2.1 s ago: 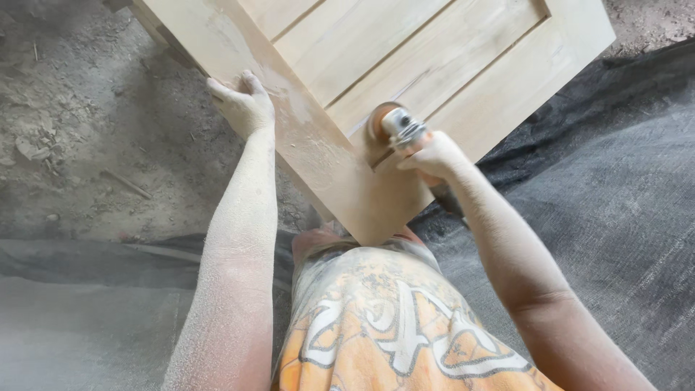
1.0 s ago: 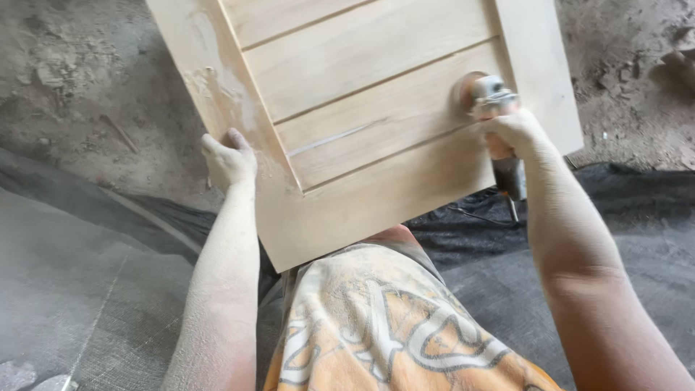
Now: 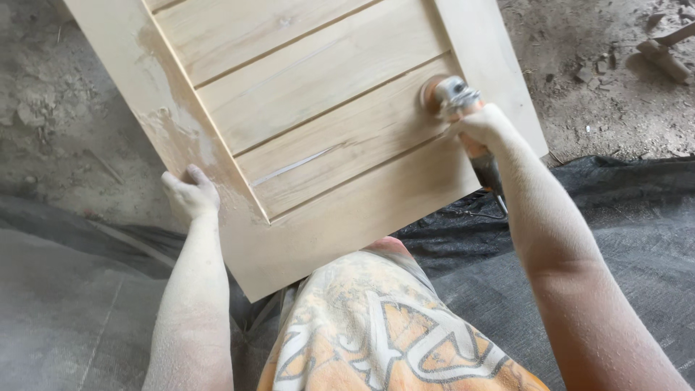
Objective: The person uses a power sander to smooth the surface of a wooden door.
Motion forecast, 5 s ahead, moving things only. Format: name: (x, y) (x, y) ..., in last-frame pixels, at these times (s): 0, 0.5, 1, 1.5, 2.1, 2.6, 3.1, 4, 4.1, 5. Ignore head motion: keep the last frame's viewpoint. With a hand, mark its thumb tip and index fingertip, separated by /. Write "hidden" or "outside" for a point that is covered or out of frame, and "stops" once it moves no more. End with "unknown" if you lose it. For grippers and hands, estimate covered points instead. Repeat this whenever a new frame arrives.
orange angle grinder with sanding disc: (465, 119) (389, 131) (429, 95) (451, 90) (472, 127) (461, 72) (473, 136) (464, 140) (461, 142) (468, 141)
black power cord: (502, 206) (485, 192) (469, 178) (486, 176) (498, 210) (501, 161) (516, 215) (504, 220) (484, 223) (487, 224)
right hand: (449, 134)/(463, 122) (398, 144)/(406, 133) (412, 110)/(428, 98) (434, 98)/(449, 87) (455, 132)/(464, 125) (437, 79)/(450, 65) (458, 147)/(471, 133) (448, 153)/(462, 137) (445, 154)/(456, 137) (450, 155)/(466, 137)

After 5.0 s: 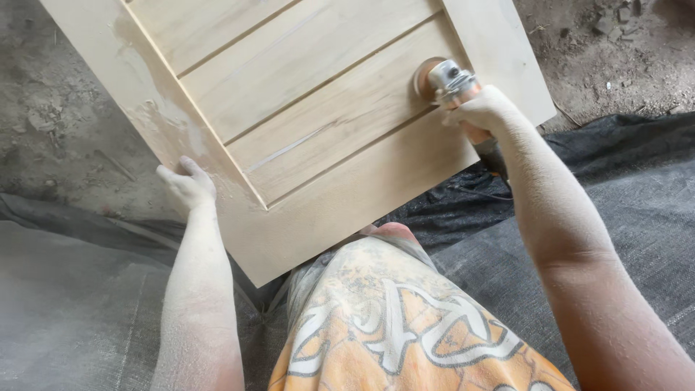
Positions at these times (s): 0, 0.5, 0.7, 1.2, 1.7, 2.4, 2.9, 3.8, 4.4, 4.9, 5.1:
orange angle grinder with sanding disc: (465, 109) (410, 129) (372, 144) (465, 75) (422, 113) (429, 114) (442, 60) (410, 254) outside outside outside
black power cord: (489, 195) (454, 206) (463, 195) (486, 169) (462, 182) (451, 202) (478, 152) (356, 318) outside (290, 339) (346, 294)
left hand: (185, 161)/(171, 169) (188, 157)/(171, 164) (183, 154)/(161, 158) (185, 156)/(174, 166) (185, 157)/(170, 166) (185, 157)/(173, 167) (186, 158)/(169, 165) (187, 158)/(173, 166) (272, 308)/(276, 303) (333, 327)/(326, 320) (406, 282)/(405, 275)
right hand: (445, 125)/(463, 105) (405, 134)/(417, 118) (376, 171)/(386, 152) (441, 86)/(460, 74) (412, 140)/(421, 123) (410, 135)/(424, 118) (419, 69)/(436, 58) (397, 237)/(414, 210) outside outside outside

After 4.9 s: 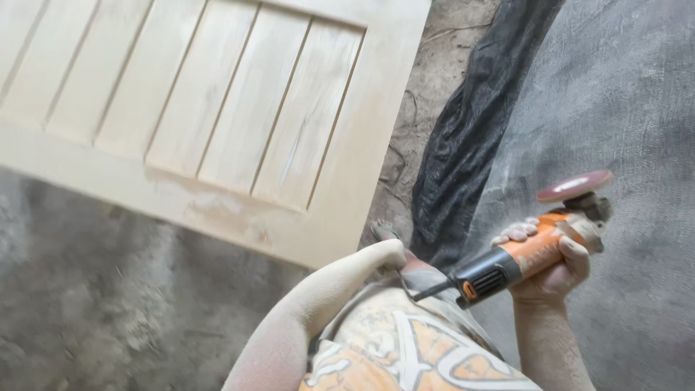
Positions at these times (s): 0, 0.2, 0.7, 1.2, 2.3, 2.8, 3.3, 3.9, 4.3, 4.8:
orange angle grinder with sanding disc: (538, 244) (551, 200) (530, 187) (365, 261) (197, 150) (230, 64) (205, 152) (219, 119) (184, 164) (192, 140)
black power cord: (413, 295) (417, 221) (257, 86) (145, 308) (13, 164) (0, 170) outside outside outside (22, 143)
left hand: (433, 254)/(427, 259) (448, 170)/(444, 168) (88, 12)/(87, 10) outside (2, 134)/(0, 133) outside outside (53, 146)/(24, 130) (58, 144)/(32, 131) (16, 136)/(15, 137)
right hand: (563, 234)/(535, 213) (579, 196)/(551, 177) (555, 192)/(535, 174) (386, 251)/(373, 248) (193, 161)/(208, 150) (217, 69)/(236, 67) (194, 160)/(210, 152) (203, 117)/(218, 118) (168, 175)/(191, 168) (181, 151)/(198, 146)

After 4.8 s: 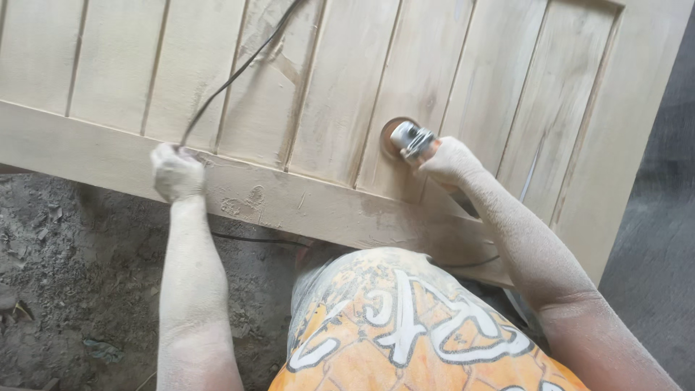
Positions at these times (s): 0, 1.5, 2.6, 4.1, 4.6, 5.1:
orange angle grinder with sanding disc: (427, 154) (459, 198) (402, 149) (444, 4) outside (488, 52)
black power cord: (185, 157) (168, 196) (176, 209) (184, 209) stops
left hand: (178, 149)/(175, 149) (198, 146)/(174, 139) stops
right hand: (419, 170)/(427, 160) (451, 220)/(457, 204) (391, 158)/(401, 152) (419, 5)/(429, 0) (449, 0)/outside (465, 56)/(477, 49)

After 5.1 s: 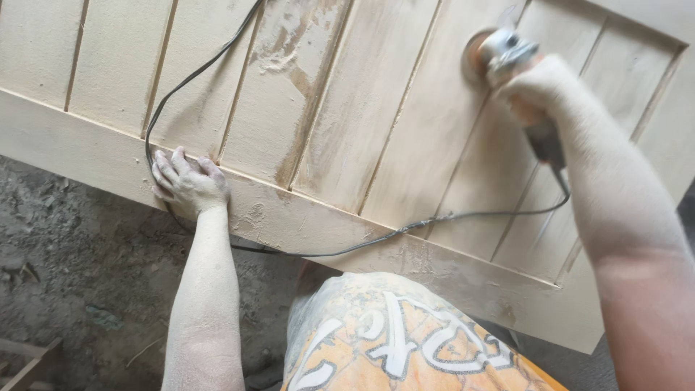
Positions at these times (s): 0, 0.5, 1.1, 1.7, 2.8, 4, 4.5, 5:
orange angle grinder with sanding disc: (521, 92) (470, 180) (543, 75) (452, 212) (444, 210) (434, 220) (490, 122) (413, 197)
black power cord: (179, 223) (181, 220) (192, 235) (286, 278) (268, 311) (265, 292) (254, 298) (236, 282)
left hand: (203, 159)/(179, 150) (202, 159)/(179, 150) (215, 164)/(199, 154) (363, 306)/(366, 295) (340, 345)/(348, 330) (343, 327)/(352, 313) (328, 331)/(340, 315) (319, 307)/(331, 295)
right hand: (496, 95)/(510, 87) (464, 202)/(464, 184) (512, 75)/(528, 57) (451, 237)/(456, 215) (431, 226)/(446, 219) (429, 240)/(434, 220) (466, 132)/(481, 127) (411, 216)/(420, 200)

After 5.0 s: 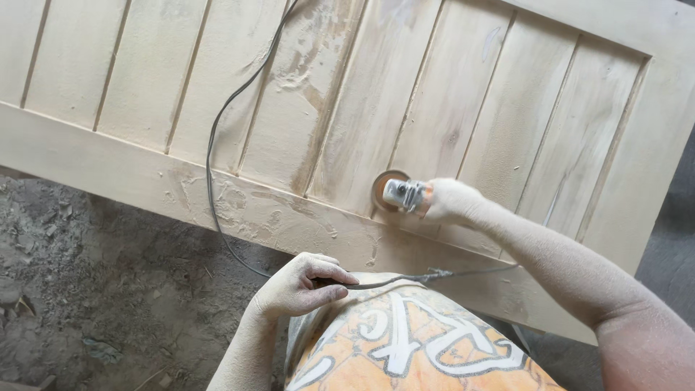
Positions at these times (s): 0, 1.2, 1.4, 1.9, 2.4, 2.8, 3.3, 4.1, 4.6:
orange angle grinder with sanding disc: (421, 199) (447, 157) (423, 203) (478, 84) (522, 65) (494, 126) (481, 106) (491, 169) (516, 115)
black power cord: (266, 276) (265, 256) (270, 259) (278, 249) (289, 228) (296, 245) (287, 233) (293, 232) (288, 226)
left hand: (345, 297)/(355, 286) (345, 277)/(355, 265) (351, 286)/(361, 273) (353, 273)/(364, 261) (363, 248)/(376, 235) (373, 275)/(382, 264) (365, 254)/(375, 243) (374, 252)/(383, 241) (372, 238)/(383, 228)
right hand: (420, 216)/(427, 202) (439, 172)/(445, 160) (423, 219)/(426, 202) (464, 103)/(474, 86) (480, 68)/(492, 58) (479, 138)/(488, 133) (471, 124)/(482, 113) (481, 186)/(488, 181) (503, 130)/(511, 121)

